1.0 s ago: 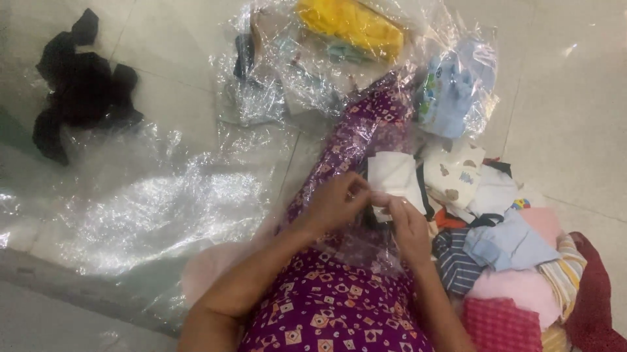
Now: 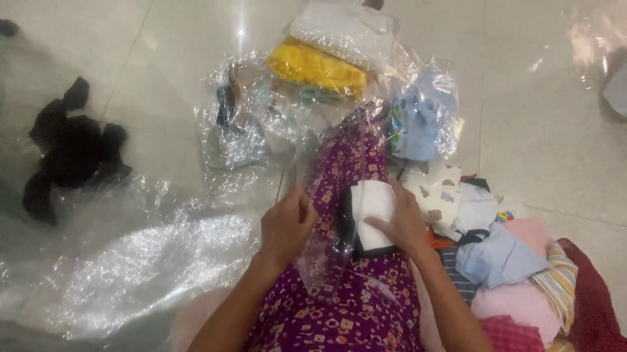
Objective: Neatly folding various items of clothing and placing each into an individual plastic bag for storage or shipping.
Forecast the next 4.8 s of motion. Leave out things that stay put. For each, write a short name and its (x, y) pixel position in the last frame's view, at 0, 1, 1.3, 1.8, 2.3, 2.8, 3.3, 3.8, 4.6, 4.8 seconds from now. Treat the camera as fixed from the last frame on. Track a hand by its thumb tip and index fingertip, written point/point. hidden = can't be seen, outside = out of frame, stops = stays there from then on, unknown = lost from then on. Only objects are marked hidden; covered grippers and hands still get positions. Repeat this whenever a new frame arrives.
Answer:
folded white and black garment: (370, 218) (405, 253) (393, 260) (395, 228) (349, 143) (349, 162) (349, 170) (352, 199) (358, 169) (356, 192)
clear plastic bag: (336, 203) (333, 212) (334, 214) (350, 225) (370, 184) (374, 206) (365, 224) (360, 202) (374, 175) (380, 202)
left hand: (308, 206)/(304, 212) (358, 217)/(368, 200) (379, 241)/(384, 220) (409, 274)/(415, 267) (369, 246)/(380, 218) (331, 230)/(340, 208) (304, 234)/(312, 220) (295, 207)/(302, 222) (299, 173)/(301, 170) (292, 197)/(297, 198)
right hand: (363, 217)/(393, 178) (425, 260)/(412, 250) (403, 257)/(392, 239) (412, 240)/(405, 231) (420, 230)/(417, 218) (432, 176)/(446, 159) (436, 255)/(444, 215) (423, 228)/(419, 234) (454, 190)/(459, 183) (440, 219)/(443, 217)

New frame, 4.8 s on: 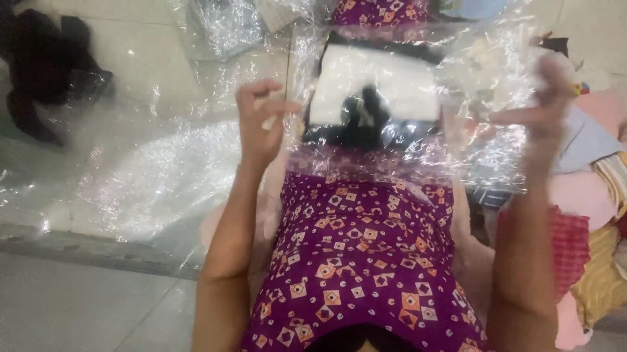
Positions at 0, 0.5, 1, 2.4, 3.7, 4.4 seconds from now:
folded white and black garment: (372, 95) (360, 122) (360, 121) outside outside hidden
clear plastic bag: (407, 106) (386, 126) (382, 126) (374, 5) (374, 5) hidden
cream bear-print garment: (493, 73) (493, 73) (493, 73) (493, 73) (401, 117) (383, 89)
left hand: (292, 110)/(298, 111) (275, 74)/(287, 80) (301, 88)/(305, 93) (389, 125)/(399, 122) (371, 83)/(394, 76) (328, 69)/(339, 69)
right hand: (486, 121)/(491, 118) (503, 86)/(499, 64) (471, 94)/(464, 95) (461, 105)/(481, 70) (402, 122)/(399, 70) (476, 90)/(463, 66)

